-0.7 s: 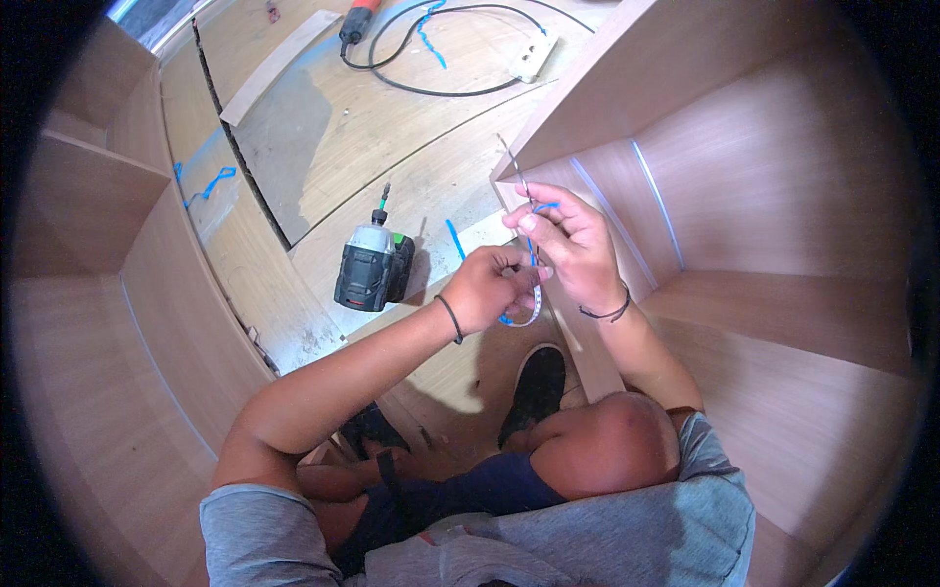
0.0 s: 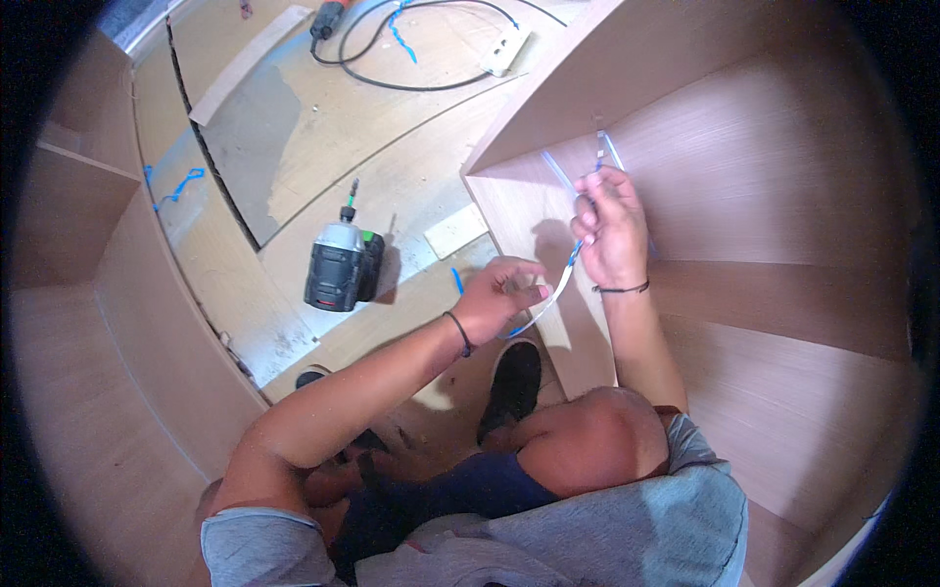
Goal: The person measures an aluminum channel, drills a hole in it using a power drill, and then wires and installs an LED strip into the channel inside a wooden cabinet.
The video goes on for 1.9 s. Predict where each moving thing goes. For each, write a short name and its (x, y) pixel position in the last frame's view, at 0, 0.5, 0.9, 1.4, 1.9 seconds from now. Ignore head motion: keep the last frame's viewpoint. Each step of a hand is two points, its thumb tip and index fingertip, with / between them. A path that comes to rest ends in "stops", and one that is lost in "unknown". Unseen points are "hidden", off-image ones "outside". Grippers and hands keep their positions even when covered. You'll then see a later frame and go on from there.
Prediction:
white LED strip with wires and blue backing: (562, 282) (608, 270) (598, 235) stops
left hand: (544, 293)/(539, 278) (519, 349)/(512, 330) (490, 329)/(478, 312) (494, 334)/(483, 317) (495, 333)/(484, 317)
right hand: (592, 182)/(595, 174) (625, 172)/(625, 172) (622, 151)/(624, 149) (627, 155)/(628, 152) (628, 156)/(632, 155)

